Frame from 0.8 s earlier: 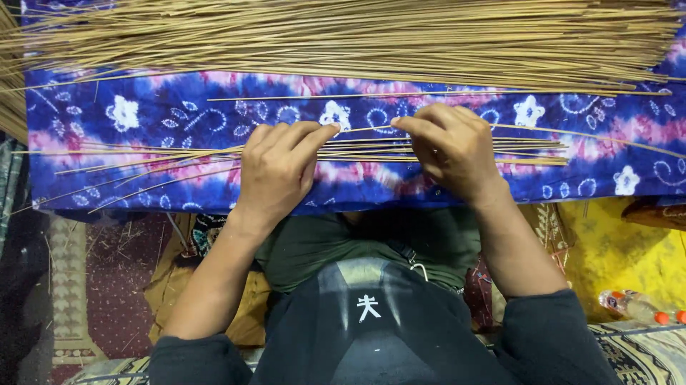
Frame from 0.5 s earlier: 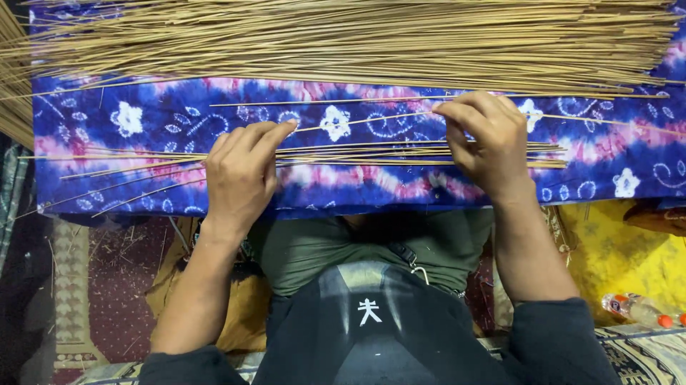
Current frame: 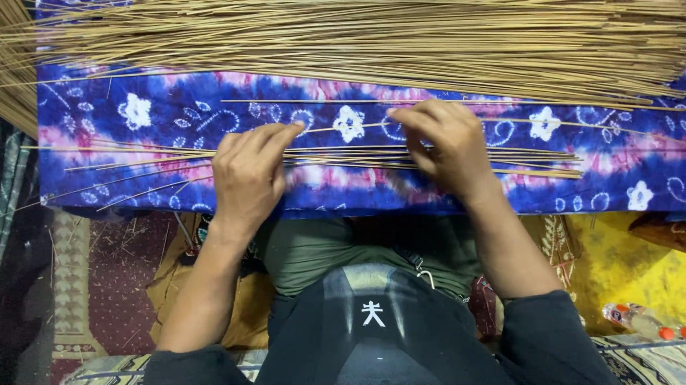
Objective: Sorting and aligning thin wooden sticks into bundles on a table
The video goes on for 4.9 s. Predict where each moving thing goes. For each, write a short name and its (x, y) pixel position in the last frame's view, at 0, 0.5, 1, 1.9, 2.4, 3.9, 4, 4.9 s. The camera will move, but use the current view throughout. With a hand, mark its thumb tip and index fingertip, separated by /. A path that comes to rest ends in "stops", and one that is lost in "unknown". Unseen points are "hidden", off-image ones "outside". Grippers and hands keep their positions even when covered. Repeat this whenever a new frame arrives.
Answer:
single thin wooden stick: (391, 123) (375, 126) (367, 121) (352, 122) (351, 119) (345, 135) (343, 133) (273, 148)
left hand: (282, 147)/(303, 128) (275, 150)/(295, 131) (272, 147)/(284, 132) (269, 142)/(272, 136) (253, 145)/(260, 136) (217, 155)/(229, 131) (217, 155)/(234, 136) (230, 163)/(250, 142)
right hand: (406, 128)/(393, 118) (352, 127)/(337, 124) (323, 128)/(302, 126) (295, 133)/(288, 133) (284, 131)/(275, 131) (321, 141)/(302, 134) (320, 139)/(300, 135) (351, 152)/(335, 144)

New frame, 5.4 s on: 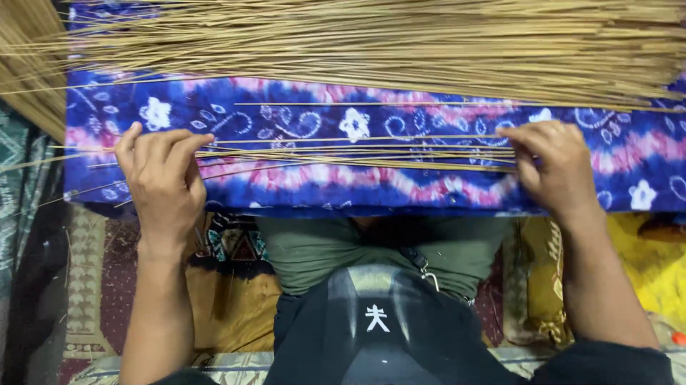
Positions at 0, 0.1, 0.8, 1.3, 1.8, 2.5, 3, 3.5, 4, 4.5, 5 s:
left hand: (187, 147)/(207, 135) (201, 143)/(225, 131) (275, 163)/(276, 143) (278, 162)/(282, 150) (283, 161)/(285, 154) (277, 164)/(285, 158) (277, 164)/(286, 157) (280, 166)/(287, 157) (284, 167)/(285, 157) (283, 164)/(285, 156) (276, 152)/(277, 137)
right hand: (520, 148)/(501, 131) (530, 142)/(512, 128) (503, 158)/(507, 134) (498, 165)/(507, 149) (616, 148)/(617, 131) (603, 153)/(595, 139) (595, 151)/(588, 136) (590, 152)/(584, 139) (589, 150)/(585, 136) (582, 152)/(578, 140) (589, 144)/(584, 133)

